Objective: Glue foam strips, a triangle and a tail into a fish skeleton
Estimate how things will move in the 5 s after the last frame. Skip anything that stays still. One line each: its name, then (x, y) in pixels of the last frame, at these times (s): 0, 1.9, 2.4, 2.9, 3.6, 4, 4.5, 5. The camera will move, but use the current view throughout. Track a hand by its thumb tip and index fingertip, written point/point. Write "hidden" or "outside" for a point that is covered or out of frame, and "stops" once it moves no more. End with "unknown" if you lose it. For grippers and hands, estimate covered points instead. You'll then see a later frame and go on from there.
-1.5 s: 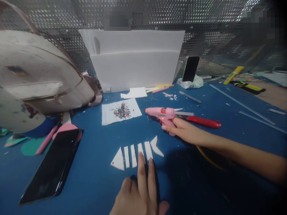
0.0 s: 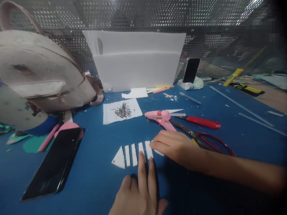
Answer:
white foam fish tail: (158, 152) (156, 148) (155, 142) (155, 142) (157, 150) stops
right hand: (157, 148)/(152, 148) (155, 147)/(153, 149) (156, 147)/(153, 149) (155, 147)/(154, 150) (151, 161)/(145, 142) (152, 158)/(144, 143) (155, 159)/(144, 144) (159, 153)/(148, 140)

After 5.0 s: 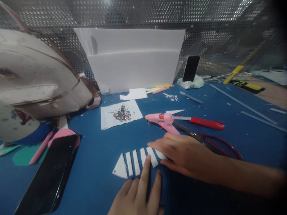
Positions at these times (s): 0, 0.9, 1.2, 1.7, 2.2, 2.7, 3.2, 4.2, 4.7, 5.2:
white foam strip: (152, 157) (153, 159) (153, 158) (153, 157) (153, 157) (153, 157) (153, 157) (154, 158) (156, 162) (156, 162)
left hand: (149, 196)/(158, 173) (146, 196)/(158, 173) (148, 197)/(159, 174) (150, 196)/(159, 173) (149, 197)/(158, 173) (150, 198)/(159, 173) (150, 197)/(158, 173) (152, 201)/(161, 171) (153, 201)/(161, 170) (164, 213)/(163, 171)
right hand: (163, 160)/(150, 146) (159, 169)/(148, 149) (159, 168)/(148, 149) (164, 166)/(157, 152) (167, 162)/(155, 148) (167, 165)/(161, 153) (170, 154)/(169, 161) (174, 155)/(176, 164) (172, 153)/(174, 162) (205, 138)/(197, 135)

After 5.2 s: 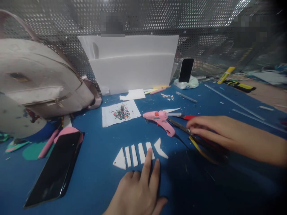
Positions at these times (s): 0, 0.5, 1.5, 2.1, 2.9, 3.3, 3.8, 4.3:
pink hot glue gun: (159, 118) (160, 118) (152, 123) (156, 130) stops
left hand: (160, 199)/(158, 162) (160, 193)/(159, 160) (158, 196)/(158, 162) (156, 195)/(158, 162) (157, 196)/(158, 162) stops
right hand: (193, 130)/(188, 129) (163, 131)/(159, 122) (153, 130)/(158, 139) (162, 134)/(175, 142) (161, 135)/(172, 145) (161, 136)/(172, 144) (161, 137)/(171, 145) (161, 136)/(173, 143)

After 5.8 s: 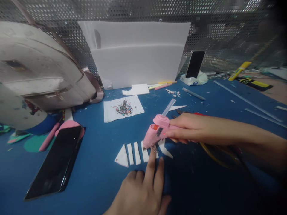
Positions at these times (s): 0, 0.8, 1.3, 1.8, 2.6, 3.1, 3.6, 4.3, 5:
pink hot glue gun: (159, 130) (161, 129) (162, 129) (160, 131) (161, 131) (159, 129) (159, 129) (165, 115) (177, 121)
left hand: (162, 197)/(161, 160) (160, 196)/(161, 160) (161, 196)/(161, 161) (161, 195)/(162, 161) (160, 196)/(161, 161) (162, 198)/(161, 161) (162, 197)/(161, 161) (163, 195)/(161, 160) (160, 181)/(161, 155)
right hand: (165, 135)/(178, 145) (169, 135)/(178, 144) (169, 135)/(181, 145) (169, 137)/(181, 145) (169, 137)/(180, 145) (164, 134)/(175, 144) (165, 134)/(175, 144) (171, 123)/(182, 134) (174, 135)/(186, 148)

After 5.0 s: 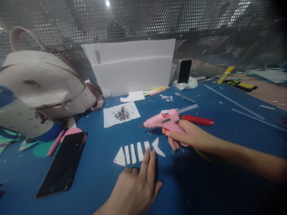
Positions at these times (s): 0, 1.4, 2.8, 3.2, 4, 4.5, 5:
pink hot glue gun: (165, 122) (164, 123) (166, 129) (168, 129) (165, 127) (167, 127) (167, 134)
left hand: (154, 178)/(154, 154) (161, 166)/(159, 150) (156, 173)/(158, 154) stops
right hand: (162, 135)/(172, 145) (159, 134)/(156, 136) (162, 139)/(158, 134) (164, 140)/(159, 136) (161, 137)/(158, 135) (163, 140)/(157, 136) (164, 145)/(159, 138)

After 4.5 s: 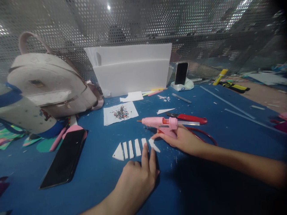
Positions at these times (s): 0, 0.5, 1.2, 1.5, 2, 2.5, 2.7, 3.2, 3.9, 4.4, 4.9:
pink hot glue gun: (162, 124) (162, 130) (163, 132) (163, 132) (163, 135) (163, 134) (163, 133) (163, 134) (162, 136) (163, 134) (162, 133)
left hand: (153, 167)/(153, 149) (154, 168)/(153, 149) (154, 167)/(153, 150) (154, 168)/(153, 150) (154, 168)/(153, 150) (153, 168)/(153, 150) (153, 168)/(153, 150) (153, 168)/(153, 150) (155, 169)/(154, 150) (156, 171)/(155, 151) (163, 176)/(158, 150)
right hand: (158, 135)/(153, 133) (159, 140)/(155, 135) (159, 142)/(155, 138) (160, 142)/(157, 139) (160, 144)/(154, 142) (160, 143)/(155, 137) (160, 143)/(155, 140) (160, 143)/(155, 139) (160, 144)/(151, 137) (162, 144)/(154, 140) (160, 142)/(153, 138)

